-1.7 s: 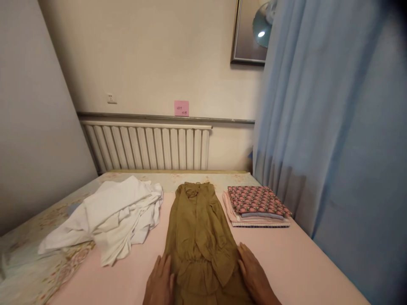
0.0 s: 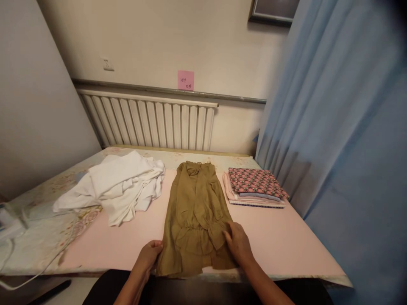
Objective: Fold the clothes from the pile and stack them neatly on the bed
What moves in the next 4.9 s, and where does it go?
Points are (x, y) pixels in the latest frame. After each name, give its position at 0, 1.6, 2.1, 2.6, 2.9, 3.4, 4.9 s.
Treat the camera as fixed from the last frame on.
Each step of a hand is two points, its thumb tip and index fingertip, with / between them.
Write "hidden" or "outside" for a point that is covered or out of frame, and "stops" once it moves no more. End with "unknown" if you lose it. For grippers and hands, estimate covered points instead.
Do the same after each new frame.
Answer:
left hand: (166, 245)/(163, 246) (164, 246)/(162, 247) (162, 248)/(162, 248) (157, 250)/(159, 249) (158, 249)/(159, 250) (158, 249)/(158, 251) (172, 246)/(169, 249)
right hand: (228, 232)/(226, 224) (215, 214)/(212, 212) (201, 206)/(204, 206) (210, 205)/(212, 201) (194, 224)/(193, 221) unknown

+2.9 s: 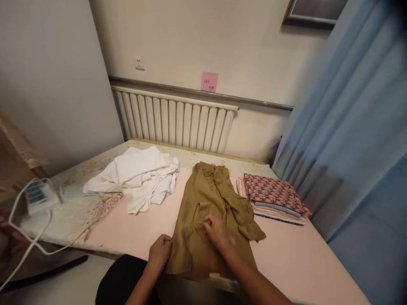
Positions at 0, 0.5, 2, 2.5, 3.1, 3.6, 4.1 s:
left hand: (170, 243)/(171, 243) (170, 242)/(170, 244) (184, 242)/(181, 245) (171, 248)/(175, 242) (193, 261)/(192, 252) (192, 255)/(192, 250) (189, 244)/(192, 242)

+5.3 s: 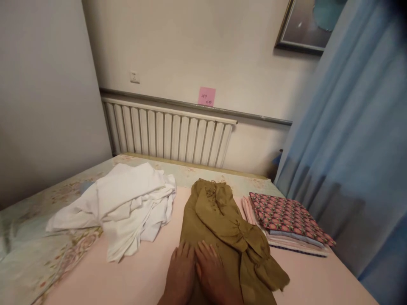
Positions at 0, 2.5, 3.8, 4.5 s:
olive green blouse: (216, 237) (214, 227) (218, 238) (212, 234)
right hand: (199, 262)/(194, 248) (231, 207)/(229, 208) (254, 206)/(253, 208) (215, 216)/(213, 217)

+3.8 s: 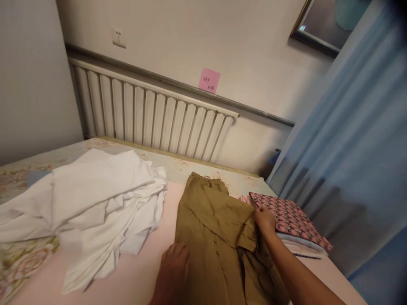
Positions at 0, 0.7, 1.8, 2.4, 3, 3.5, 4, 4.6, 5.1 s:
olive green blouse: (215, 244) (211, 241) (212, 245) (217, 252) (217, 251) (217, 252) (217, 253) (217, 255) (217, 257)
left hand: (184, 259)/(192, 255) (183, 262)/(190, 261) (181, 255)/(186, 246) (183, 253)/(187, 248) (183, 254)/(187, 248) (183, 254)/(187, 249) (182, 254)/(186, 248) (183, 253)/(187, 253) (185, 257)/(187, 262)
right hand: (258, 209)/(256, 211) (215, 221)/(211, 221) (221, 248)/(216, 236) (278, 259)/(275, 257) (267, 246)/(268, 250) (280, 246)/(277, 245) unknown

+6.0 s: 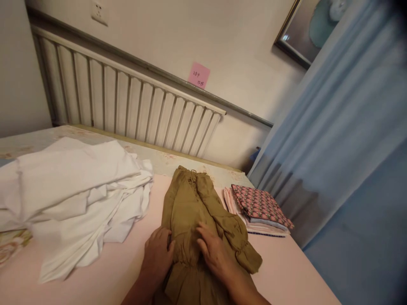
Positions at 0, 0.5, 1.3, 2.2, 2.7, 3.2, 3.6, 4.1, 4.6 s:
olive green blouse: (200, 237) (196, 230) (195, 230) (200, 240) (202, 237) (200, 240) (199, 245) stops
right hand: (201, 240)/(196, 228) (193, 211)/(194, 205) (191, 211)/(189, 202) (251, 236)/(250, 240) (199, 231)/(195, 230) (216, 258)/(212, 251) (243, 293)/(237, 285) outside outside

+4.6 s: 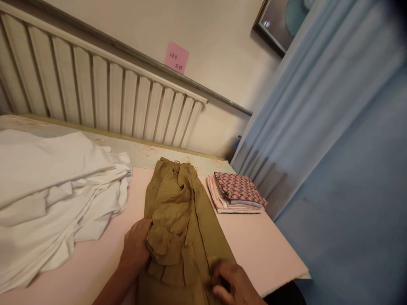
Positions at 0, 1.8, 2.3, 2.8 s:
olive green blouse: (181, 231) (194, 232) (202, 232) (195, 233)
left hand: (152, 232)/(156, 226) (202, 241)/(203, 242) (219, 257)/(216, 257) (175, 250)/(169, 234)
right hand: (216, 288)/(214, 281) (209, 246)/(207, 227) (221, 240)/(215, 227) (217, 242)/(214, 224)

